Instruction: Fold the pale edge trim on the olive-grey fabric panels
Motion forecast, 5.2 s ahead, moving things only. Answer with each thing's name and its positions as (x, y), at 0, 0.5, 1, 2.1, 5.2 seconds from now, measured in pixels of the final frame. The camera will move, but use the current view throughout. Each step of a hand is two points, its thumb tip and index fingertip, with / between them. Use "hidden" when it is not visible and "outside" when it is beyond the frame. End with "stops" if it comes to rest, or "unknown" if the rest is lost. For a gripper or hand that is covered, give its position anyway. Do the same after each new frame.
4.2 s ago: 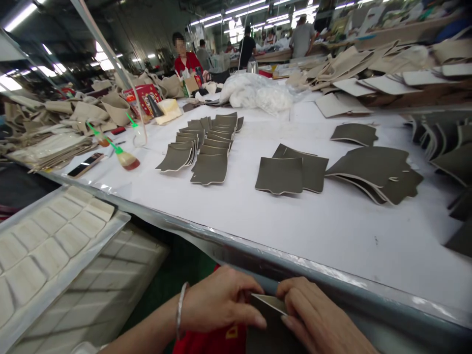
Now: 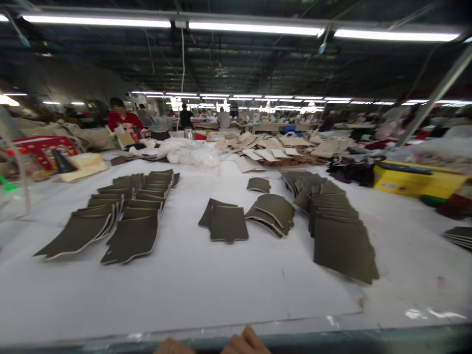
olive-grey fabric panel: hidden outside outside outside (281, 207)
olive-grey fabric panel: (228, 223) (228, 223) (228, 223) (228, 223) (236, 344)

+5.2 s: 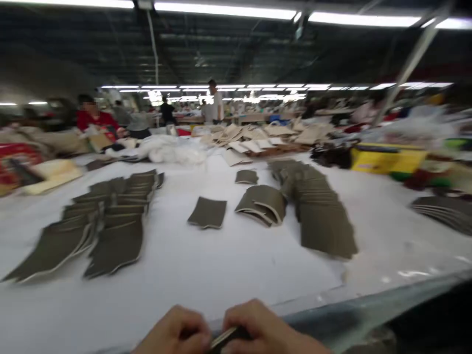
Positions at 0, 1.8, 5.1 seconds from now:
olive-grey fabric panel: (229, 341) outside (262, 202)
olive-grey fabric panel: (208, 212) (208, 212) (222, 282)
left hand: (208, 350)/outside outside unknown
right hand: outside/(224, 351) outside (222, 261)/(222, 263)

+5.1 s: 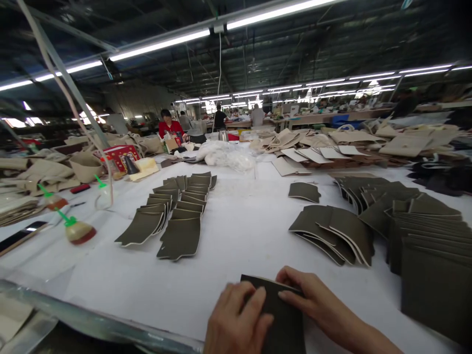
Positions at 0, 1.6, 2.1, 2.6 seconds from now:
olive-grey fabric panel: (277, 315) outside outside outside
right hand: (280, 292)/(280, 294) outside unknown

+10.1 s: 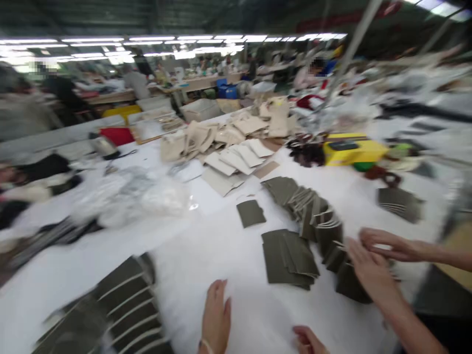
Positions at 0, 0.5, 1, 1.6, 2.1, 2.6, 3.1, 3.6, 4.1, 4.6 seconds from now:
left hand: (223, 300)/(227, 284) outside outside unknown

